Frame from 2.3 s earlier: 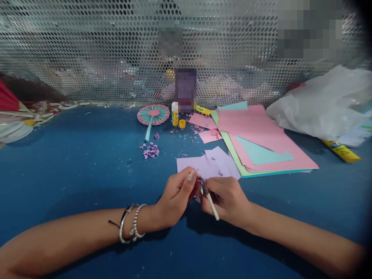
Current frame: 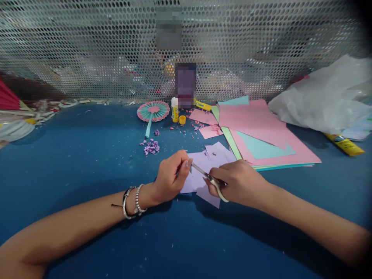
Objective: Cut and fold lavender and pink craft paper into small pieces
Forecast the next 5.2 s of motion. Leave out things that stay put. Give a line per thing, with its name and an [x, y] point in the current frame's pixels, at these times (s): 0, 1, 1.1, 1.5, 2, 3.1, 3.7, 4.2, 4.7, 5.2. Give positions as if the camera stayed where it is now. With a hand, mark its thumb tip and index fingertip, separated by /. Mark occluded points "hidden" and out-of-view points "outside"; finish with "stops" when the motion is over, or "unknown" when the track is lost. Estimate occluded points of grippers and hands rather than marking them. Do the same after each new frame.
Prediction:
white-handled scissors: [211, 179] [210, 178] [211, 178] [214, 172] [214, 172] [211, 174] [211, 174] [210, 175] [225, 155] [212, 163]
small lavender paper piece: [191, 164] [190, 163] [191, 163] [189, 161] [190, 161] [193, 162] [193, 163] [193, 163] [191, 157] [191, 153]
left hand: [189, 162]/[187, 171] [190, 160]/[188, 171] [190, 161]/[188, 171] [187, 160]/[188, 170] [187, 160]/[189, 168] [191, 164]/[195, 165] [191, 164]/[196, 165] [191, 165]/[195, 166] [191, 156]/[194, 162] [190, 154]/[193, 159]
right hand: [213, 179]/[217, 184] [211, 177]/[216, 183] [211, 176]/[216, 182] [212, 171]/[218, 176] [213, 173]/[222, 176] [211, 175]/[218, 179] [213, 173]/[221, 178] [213, 174]/[219, 179] [222, 162]/[215, 142] [222, 168]/[210, 151]

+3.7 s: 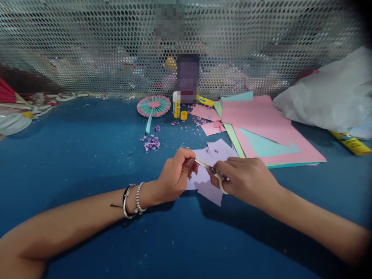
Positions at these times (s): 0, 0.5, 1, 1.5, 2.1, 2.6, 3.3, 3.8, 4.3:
white-handled scissors: [213, 171] [212, 172] [228, 153] [214, 162] [218, 156] stops
small lavender paper piece: [195, 160] [195, 160] [193, 154] [193, 150] [201, 160] [202, 161] stops
left hand: [192, 162]/[197, 163] [193, 162]/[197, 163] [193, 153]/[196, 159] [192, 150]/[195, 156] [201, 161]/[202, 170] [201, 165]/[202, 171] [203, 166]/[202, 171] [207, 165]/[203, 172] [204, 163]/[200, 173]
right hand: [215, 171]/[223, 175] [215, 171]/[221, 177] [224, 160]/[217, 139] [224, 166]/[212, 148] [204, 164]/[206, 176] [205, 165]/[208, 178] [206, 167]/[208, 180] stops

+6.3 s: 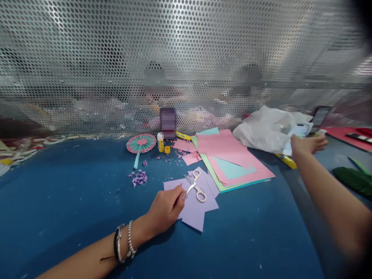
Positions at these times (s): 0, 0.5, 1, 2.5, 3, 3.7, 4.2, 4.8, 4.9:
smartphone in a light blue case: hidden [310, 132] [264, 141] [230, 167] [230, 167] [230, 167] [230, 167] [221, 162] [224, 164]
left hand: [184, 194]/[182, 203] [182, 189]/[180, 198] [179, 181]/[175, 193] [179, 187]/[176, 196] [178, 187]/[178, 197] [181, 191]/[181, 194] [179, 188]/[180, 192] [180, 187]/[178, 196] [181, 188]/[178, 197]

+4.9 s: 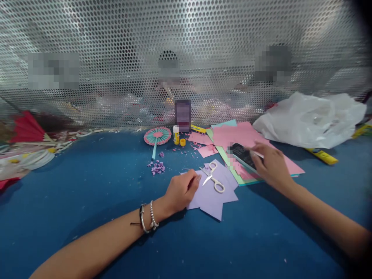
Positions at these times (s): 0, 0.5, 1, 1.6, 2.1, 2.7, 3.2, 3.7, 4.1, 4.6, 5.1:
smartphone in a light blue case: [244, 157] [252, 150] [254, 161] stops
left hand: [199, 179]/[196, 187] [200, 180]/[197, 188] [201, 182]/[197, 190] [203, 185]/[198, 193] [205, 189]/[199, 196] stops
right hand: [253, 154]/[248, 148] [247, 159]/[261, 149] [267, 154]/[277, 146] [254, 167]/[250, 161] [254, 165]/[251, 161] [262, 161]/[265, 143] [263, 159]/[254, 152] [259, 162]/[251, 154] [264, 159]/[255, 151] [269, 156]/[272, 143] [266, 160]/[257, 154]

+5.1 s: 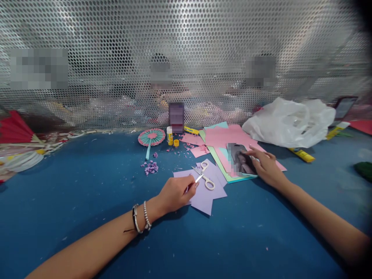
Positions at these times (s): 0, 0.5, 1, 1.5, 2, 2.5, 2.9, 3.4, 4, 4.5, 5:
right hand: [253, 159]/[245, 154] [250, 161]/[242, 153] [250, 159]/[244, 153] [256, 157]/[248, 152] [258, 157]/[248, 155] [264, 166]/[253, 166] [263, 165]/[254, 164] [262, 169]/[251, 168] [267, 171]/[253, 166] [254, 155]/[247, 150] unknown

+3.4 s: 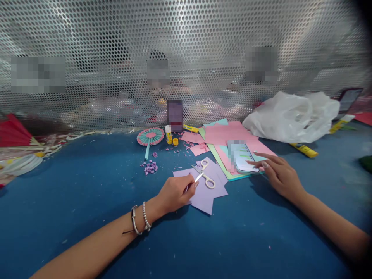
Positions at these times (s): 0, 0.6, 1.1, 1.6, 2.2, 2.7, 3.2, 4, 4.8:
right hand: [263, 166]/[251, 165] [268, 168]/[253, 163] [255, 152]/[247, 147] unknown

